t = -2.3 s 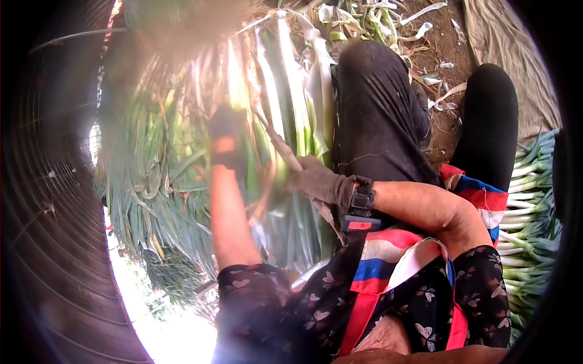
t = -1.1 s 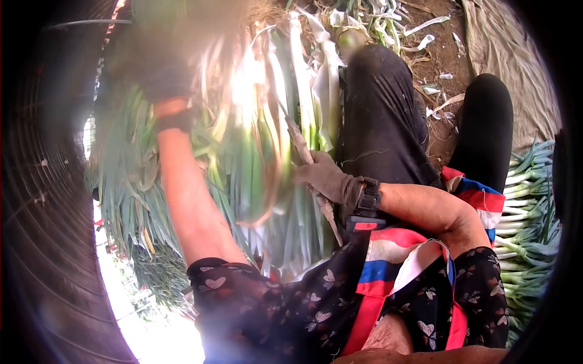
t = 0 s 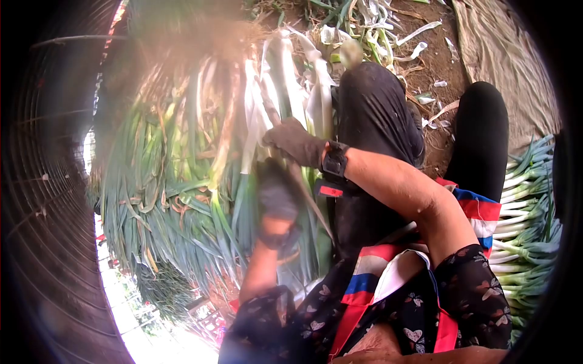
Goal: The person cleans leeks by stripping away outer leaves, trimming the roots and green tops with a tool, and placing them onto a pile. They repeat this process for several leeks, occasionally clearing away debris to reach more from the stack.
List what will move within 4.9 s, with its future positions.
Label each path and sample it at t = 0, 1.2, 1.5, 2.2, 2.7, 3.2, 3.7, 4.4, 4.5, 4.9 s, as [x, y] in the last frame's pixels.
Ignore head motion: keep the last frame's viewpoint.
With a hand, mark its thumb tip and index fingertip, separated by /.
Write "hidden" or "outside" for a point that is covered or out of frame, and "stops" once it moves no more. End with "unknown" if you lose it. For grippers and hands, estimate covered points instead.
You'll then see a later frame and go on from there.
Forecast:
air nozzle tool with hose: [276, 120] [284, 162] [280, 177] [284, 173] [273, 126] [264, 139] [252, 208] [267, 199] [273, 184] [260, 153]
long leek: [251, 136] [255, 142] [239, 152] [233, 158] [251, 143] [244, 126] [251, 179] stops
long leek: [220, 159] [220, 159] [220, 159] [220, 159] [220, 159] [220, 159] [219, 157] [241, 168] [248, 151] [246, 138]
left hand: [289, 169]/[281, 157] [275, 185]/[268, 167] [259, 176]/[245, 160] [256, 175]/[257, 173] [284, 190]/[275, 179] [293, 189]/[278, 176] [225, 184]/[210, 187] [245, 180]/[264, 186] [254, 173]/[266, 178] [258, 157]/[258, 152]
right hand: [278, 149]/[271, 147] [287, 202]/[286, 184] [281, 211]/[282, 203] [284, 208]/[286, 197] [268, 158]/[275, 155] [252, 144]/[263, 151] [253, 231]/[257, 230] [268, 231]/[268, 213] [269, 215]/[274, 209] [260, 193]/[268, 182]

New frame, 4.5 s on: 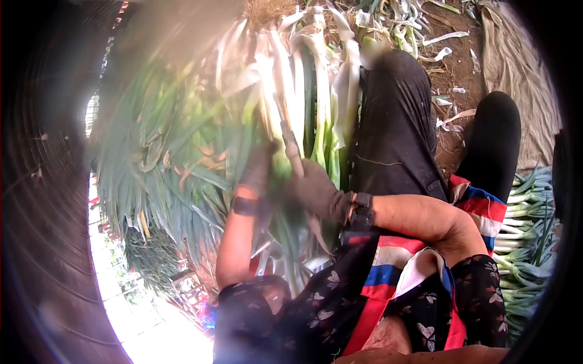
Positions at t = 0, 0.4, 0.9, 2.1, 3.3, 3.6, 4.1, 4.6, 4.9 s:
air nozzle tool with hose: [292, 151] [283, 118] [287, 102] [342, 90] [345, 74] [326, 81] [327, 94] [310, 150] [296, 111]
long leek: [271, 114] [268, 102] [270, 101] [296, 109] [319, 85] [309, 92] [325, 103] [315, 109] [313, 97]
left hand: [272, 138]/[283, 146] [276, 124]/[276, 120] [289, 145]/[284, 138] [350, 154]/[348, 149] [302, 28]/[298, 20] [320, 96]/[306, 78] [320, 117]/[319, 103] [283, 150]/[269, 138] [290, 148]/[281, 137]
right hand: [285, 183]/[290, 178] [278, 158]/[287, 149] [284, 129]/[284, 126] [328, 130]/[337, 134] [333, 109]/[332, 109] [328, 118]/[325, 120] [321, 133]/[320, 134] [294, 171]/[294, 175] [293, 139]/[290, 140]

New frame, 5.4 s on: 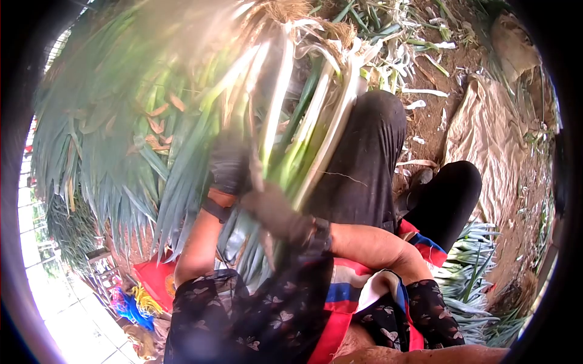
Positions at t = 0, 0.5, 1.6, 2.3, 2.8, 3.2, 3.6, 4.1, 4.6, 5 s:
air nozzle tool with hose: [256, 170] [265, 165] [259, 150] [269, 157] [255, 172] [267, 114] [269, 77] [268, 86] [292, 104] [284, 103]
long leek: [271, 127] [272, 120] [272, 120] [272, 120] [272, 120] [272, 120] [272, 120] [270, 114] [268, 109] [279, 115]
long leek: [244, 100] [251, 94] [253, 89] [243, 98] [236, 100] [243, 87] [246, 75] [242, 86] [239, 96] [256, 101]
left hand: [254, 151]/[246, 134] [244, 133]/[244, 132] [250, 130]/[242, 121] [231, 127]/[230, 114] [227, 128]/[222, 115] [234, 128]/[228, 113] [237, 124]/[230, 110] [248, 134]/[242, 122] [260, 143]/[252, 137] [248, 139]/[238, 133]
right hand: [242, 194]/[242, 197] [248, 202]/[248, 199] [246, 176]/[248, 183] [248, 185]/[251, 185] [239, 204]/[240, 203] [248, 143]/[250, 148] [250, 93]/[254, 101] [257, 97]/[257, 103] [269, 115]/[268, 125] [275, 109]/[277, 120]

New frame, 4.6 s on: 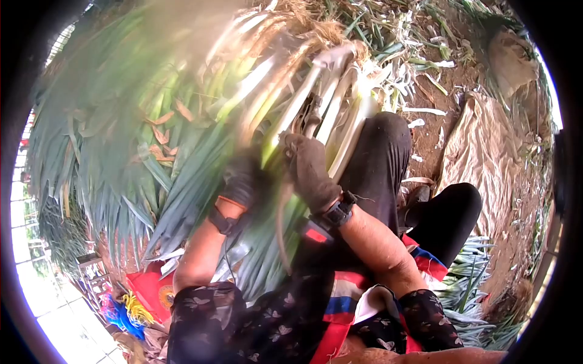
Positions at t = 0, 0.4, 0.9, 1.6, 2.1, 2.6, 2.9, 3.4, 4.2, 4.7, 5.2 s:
air nozzle tool with hose: [310, 126] [301, 123] [261, 193] [269, 185] [260, 189] [253, 199] [255, 191] [275, 139] [278, 119] [295, 95] [264, 152]
long leek: [282, 127] [295, 135] [313, 147] stops
long leek: [257, 114] [281, 123] [304, 129] stops
curved leek: hidden hidden [252, 113] [252, 113] [252, 113] [247, 124] [246, 123] [256, 113] [266, 108] [281, 106] [244, 95]
left hand: [270, 161]/[262, 154] [261, 157]/[251, 150] [238, 152]/[235, 148] [256, 126]/[233, 125] [256, 44]/[259, 36] [232, 162]/[228, 158] [237, 156]/[230, 147] [236, 153]/[229, 145] [248, 162]/[231, 139] [245, 170]/[235, 145] [205, 140]/[198, 119]
right hand: [286, 135]/[284, 145] [291, 128]/[293, 141] [241, 224]/[245, 217] [252, 213]/[252, 213] [247, 217]/[249, 217] [247, 231]/[249, 230] [245, 217]/[247, 221] [254, 169]/[252, 167] [259, 148]/[260, 146] [268, 130]/[270, 110] [245, 172]/[245, 174]

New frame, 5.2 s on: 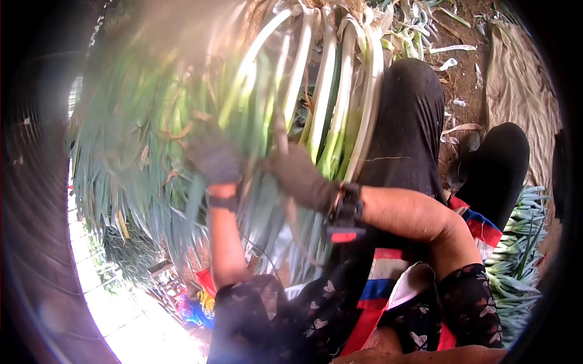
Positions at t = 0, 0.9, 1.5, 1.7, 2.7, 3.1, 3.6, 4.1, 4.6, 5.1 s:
air nozzle tool with hose: [281, 136] [280, 177] [292, 97] [291, 74] [300, 93] [332, 100] [319, 129] [301, 145] [490, 114] [460, 65]
long leek: [291, 100] [291, 100] [291, 100] [291, 100] [291, 100] [287, 99] [285, 107] [287, 83] [283, 96] [283, 96]
slender leek: [269, 105] [269, 113] [277, 97] [277, 81] [265, 88] [262, 95] [273, 102] [279, 90] [275, 106] [275, 106]
curved leek: [234, 91] [240, 97] [240, 97] [240, 97] [240, 97] [240, 97] [240, 97] [240, 97] [231, 105] [227, 115]
left hand: [226, 140]/[211, 123] [262, 147]/[256, 143] [273, 144]/[269, 129] [278, 135]/[270, 126] [260, 139]/[245, 125] [245, 149]/[237, 140] [264, 155]/[256, 148] [289, 128]/[281, 115] [236, 118]/[226, 113] [240, 123]/[227, 113]
right hand: [266, 161]/[269, 163] [268, 208]/[273, 212] [279, 141]/[271, 123] [284, 121]/[272, 100] [285, 134]/[280, 124] [308, 129]/[313, 132] [303, 159]/[306, 163] [300, 185]/[299, 181] [467, 122]/[464, 121] [405, 82]/[396, 76]

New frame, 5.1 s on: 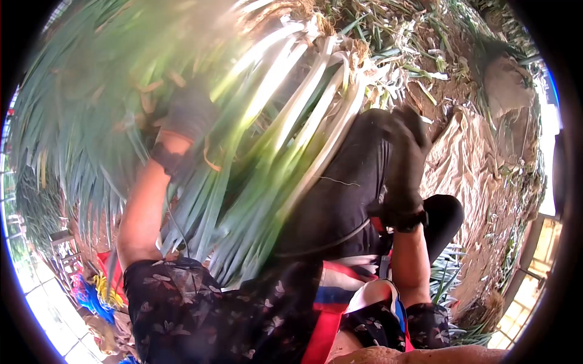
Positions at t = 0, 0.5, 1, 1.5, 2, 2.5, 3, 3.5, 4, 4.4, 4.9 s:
bunch of peeled leeks: hidden [273, 97] [321, 127] [353, 174] [358, 168] [354, 167] [360, 171] [356, 168] [352, 163] [386, 158] [314, 226]
left hand: [213, 103]/[206, 88] [257, 153]/[247, 114] [311, 198]/[282, 126] [335, 226]/[325, 179] [334, 224]/[324, 178] [329, 223]/[325, 179] [332, 226]/[330, 178] [333, 219]/[335, 172] [300, 239]/[308, 201] [346, 246]/[354, 208] [286, 305]/[292, 268]
right hand: [389, 126]/[383, 120] [259, 92]/[251, 87] [327, 134]/[309, 130] [408, 185]/[414, 178] [413, 143]/[422, 141] [438, 108]/[437, 106] [401, 148]/[416, 116] [415, 103]/[418, 102] [450, 123]/[452, 94] [425, 113]/[436, 99] [420, 119]/[421, 119]

